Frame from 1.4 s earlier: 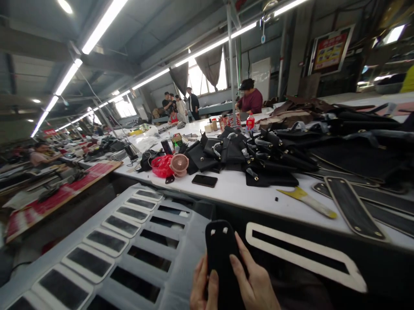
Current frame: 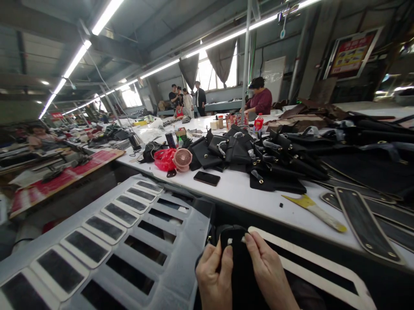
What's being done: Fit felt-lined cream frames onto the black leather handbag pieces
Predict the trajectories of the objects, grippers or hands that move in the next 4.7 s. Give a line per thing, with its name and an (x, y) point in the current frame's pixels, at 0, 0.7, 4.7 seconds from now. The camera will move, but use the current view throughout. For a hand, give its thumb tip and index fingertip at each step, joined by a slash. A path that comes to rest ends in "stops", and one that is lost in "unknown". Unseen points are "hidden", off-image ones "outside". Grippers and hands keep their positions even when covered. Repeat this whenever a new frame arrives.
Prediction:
black leather handbag with studded base panel: (237, 271) (241, 268) (215, 285)
left hand: (227, 249)/(229, 239) (235, 247)/(231, 226) unknown
right hand: (245, 236)/(244, 251) (256, 246)/(250, 252) (225, 260)/(221, 240)

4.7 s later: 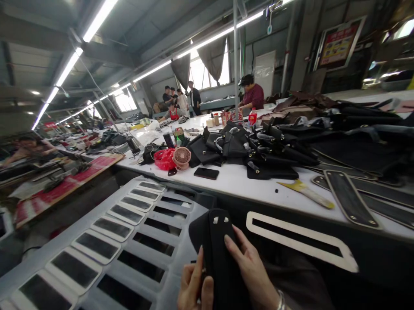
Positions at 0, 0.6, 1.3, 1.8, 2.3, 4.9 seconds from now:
black leather handbag with studded base panel: (219, 257) (219, 255) (227, 249) (220, 259) (220, 260) (230, 261)
right hand: (226, 234)/(222, 221) (225, 237)/(218, 233) (234, 231)/(226, 238) (228, 259)/(228, 239) (224, 260)/(226, 243) (243, 279)/(233, 264)

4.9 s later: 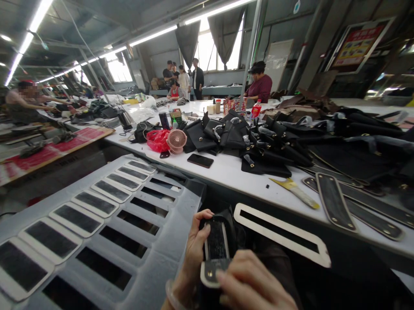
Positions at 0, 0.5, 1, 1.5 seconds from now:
black leather handbag with studded base panel: (217, 254) (216, 254) (216, 250) (212, 246)
left hand: (207, 224)/(209, 219) (198, 216)/(207, 213) (199, 217)/(203, 214) (197, 216)/(201, 214)
right hand: (230, 275)/(222, 260) (229, 247)/(233, 259) (226, 246)/(229, 254) (216, 236)/(220, 248)

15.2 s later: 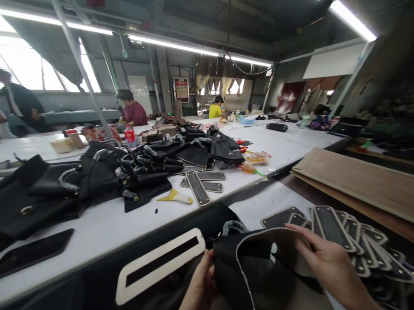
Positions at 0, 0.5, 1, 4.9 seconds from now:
black leather handbag body with cream lining: (262, 269) (221, 261) (186, 254) (163, 270)

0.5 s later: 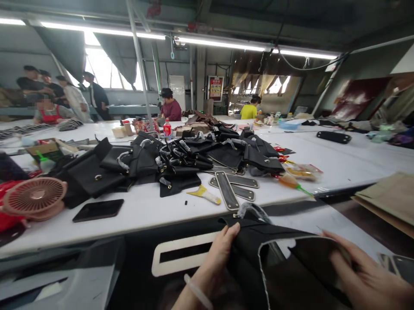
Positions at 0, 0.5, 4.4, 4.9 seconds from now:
black leather handbag body with cream lining: (254, 276) (215, 254) (192, 260) (189, 261)

